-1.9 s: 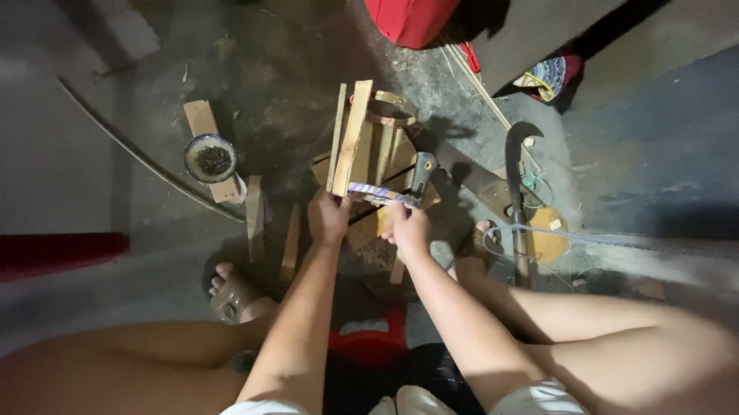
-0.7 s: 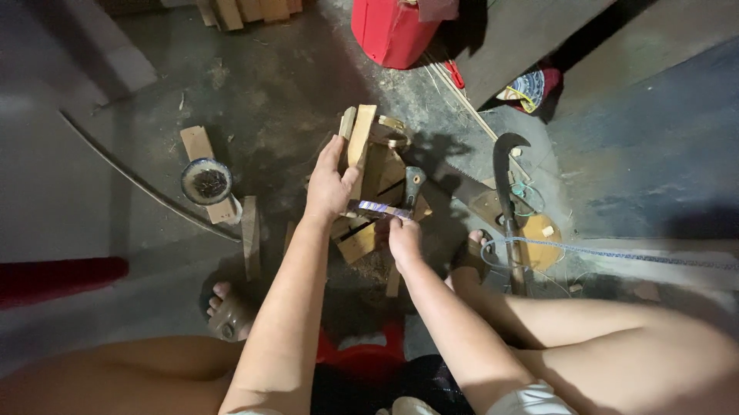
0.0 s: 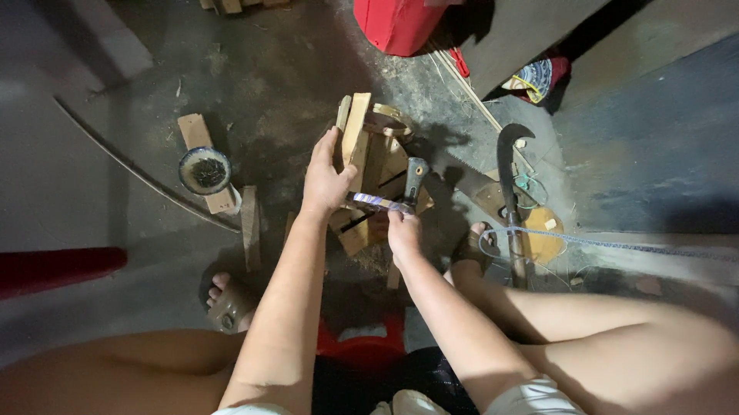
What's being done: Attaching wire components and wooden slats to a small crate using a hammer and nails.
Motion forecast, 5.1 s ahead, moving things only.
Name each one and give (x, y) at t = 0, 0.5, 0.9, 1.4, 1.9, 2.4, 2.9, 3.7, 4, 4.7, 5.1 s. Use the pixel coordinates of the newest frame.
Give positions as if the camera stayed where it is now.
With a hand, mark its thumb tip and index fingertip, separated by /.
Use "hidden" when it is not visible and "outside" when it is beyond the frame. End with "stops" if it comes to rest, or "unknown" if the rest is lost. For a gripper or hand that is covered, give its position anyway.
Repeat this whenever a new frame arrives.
claw hammer with wooden handle and black grip: (411, 196) (411, 196) (411, 196) (411, 196) (463, 269) (449, 277) (449, 269) (452, 260) stops
left hand: (354, 169)/(335, 130) (356, 179)/(337, 127) (357, 177)/(339, 126) (361, 178)/(344, 129) (362, 176)/(341, 130) (365, 180)/(341, 132) (359, 180)/(342, 132) stops
right hand: (392, 211)/(389, 214) (394, 213)/(390, 217) (395, 264)/(398, 259) (392, 265)/(390, 259) (422, 285)/(427, 274) (420, 271)/(429, 262) (430, 268)/(432, 260) (421, 250)/(417, 239) (400, 231)/(397, 224) (364, 232)/(356, 225) (397, 215)/(394, 226)

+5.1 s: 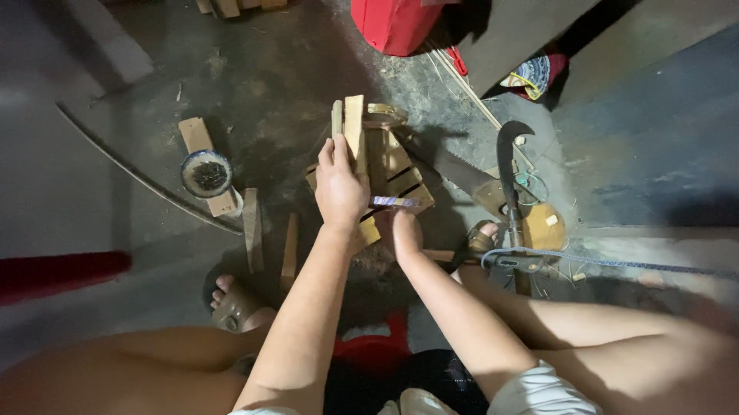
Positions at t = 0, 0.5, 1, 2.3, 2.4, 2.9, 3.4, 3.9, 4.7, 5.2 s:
claw hammer with wooden handle and black grip: (450, 256) (450, 256) (450, 256) (453, 256) (453, 255) (448, 258) (452, 243) (450, 238) (438, 230) (440, 229)
right hand: (397, 214)/(394, 225) (399, 206)/(383, 212) (404, 209)/(395, 214) (430, 262)/(427, 248) (439, 256)/(438, 256) (422, 263)/(430, 257) (430, 229)/(440, 229) (430, 229)/(443, 239) (419, 224)/(428, 225) (423, 225)/(433, 227)

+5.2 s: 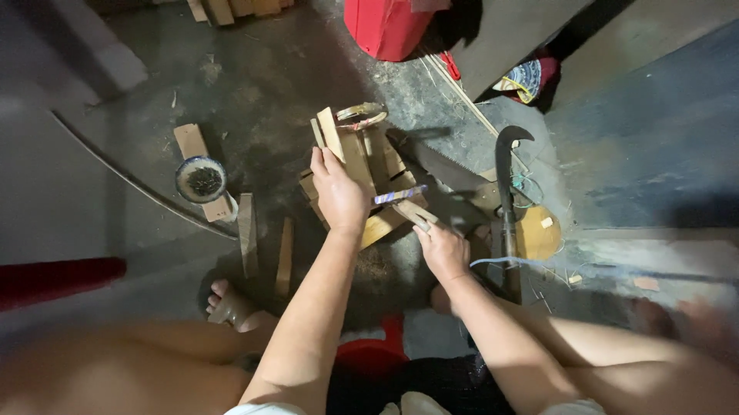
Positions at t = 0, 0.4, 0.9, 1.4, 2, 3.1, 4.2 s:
wooden slat frame with two hoops: (358, 159) (360, 156) (363, 157) (363, 159) (359, 161) (341, 167) (351, 162)
claw hammer with wooden handle and black grip: (432, 234) (465, 233) (455, 227) (454, 260) (439, 248) stops
left hand: (347, 186)/(324, 150) (348, 185)/(328, 147) (351, 189)/(325, 148) (354, 189)/(326, 147) (355, 189)/(324, 152) (338, 172)/(295, 164) (313, 145)/(285, 144)
right hand: (415, 230)/(426, 231) (448, 226)/(460, 232) (435, 222)/(449, 227) (431, 263)/(429, 248) (418, 148)/(403, 161) (413, 133)/(385, 150) (399, 172)/(395, 181)

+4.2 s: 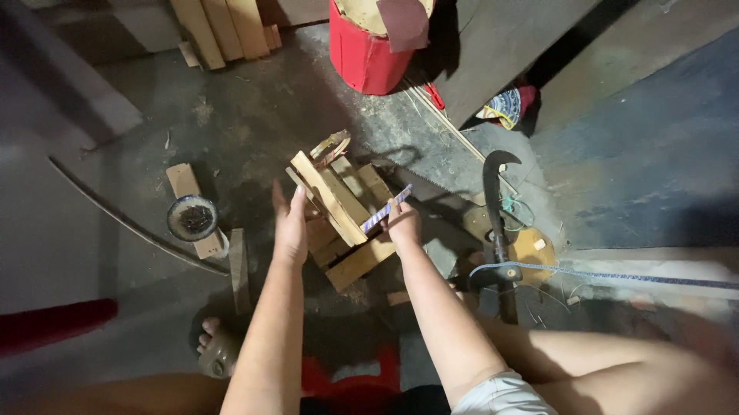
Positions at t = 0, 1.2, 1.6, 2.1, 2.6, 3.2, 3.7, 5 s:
wooden slat frame with two hoops: (341, 194) (332, 220) (325, 238) (327, 244) (327, 245) (338, 245) stops
left hand: (299, 183)/(273, 182) (281, 206)/(282, 195) (311, 211)/(302, 196) (301, 218)/(297, 214) (303, 214)/(287, 200) (289, 210)/(290, 222) stops
right hand: (388, 201)/(385, 210) (379, 211)/(383, 220) (382, 212)/(381, 221) (380, 215)/(381, 226) (378, 215)/(382, 211) (372, 225)/(377, 227) (372, 217)/(377, 215) (377, 222)/(379, 224)

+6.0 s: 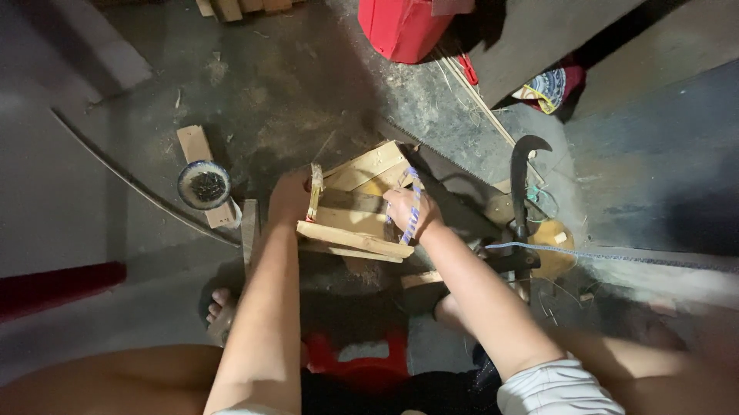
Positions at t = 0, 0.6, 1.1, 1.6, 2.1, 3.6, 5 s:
claw hammer with wooden handle and black grip: (436, 276) (436, 276) (436, 276) (436, 276) (436, 276) (603, 229) (446, 234)
right hand: (390, 207)/(389, 205) (394, 210)/(394, 200) (393, 204)/(396, 205) (392, 204)/(394, 203) (390, 204)/(394, 203) (611, 241)/(600, 231) (432, 235)/(438, 234)

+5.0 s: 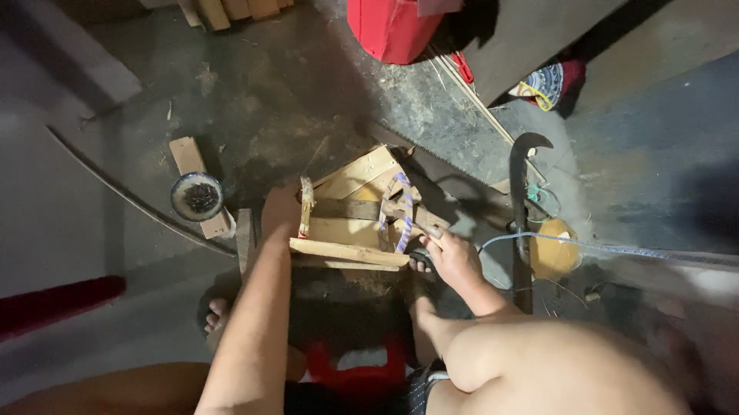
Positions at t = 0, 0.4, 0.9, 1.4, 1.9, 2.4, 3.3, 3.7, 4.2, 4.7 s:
wooden slat frame with two hoops: (350, 233) (350, 236) (350, 237) (352, 239) (351, 241) (351, 239) (345, 250) (348, 240) (344, 203) (345, 205)
claw hammer with wooden handle and black grip: (439, 241) (434, 239) (442, 241) (430, 244) (429, 238) (430, 232) (439, 253) (439, 267) stops
left hand: (295, 194)/(302, 204) (296, 202)/(301, 207) (292, 204)/(299, 208) (294, 207)/(299, 215) (295, 209)/(299, 213) (294, 208)/(300, 218) (294, 220)/(297, 209) (293, 213)/(296, 200) (299, 197)/(276, 166) (256, 184)/(270, 201)
right hand: (426, 242)/(433, 240) (427, 240)/(434, 241) (435, 222)/(434, 255) (424, 233)/(421, 253) (419, 228)/(426, 238) (431, 229)/(431, 237) (427, 250)/(440, 249) (404, 212)/(391, 204) (394, 222)/(386, 205) (398, 234)/(391, 219)

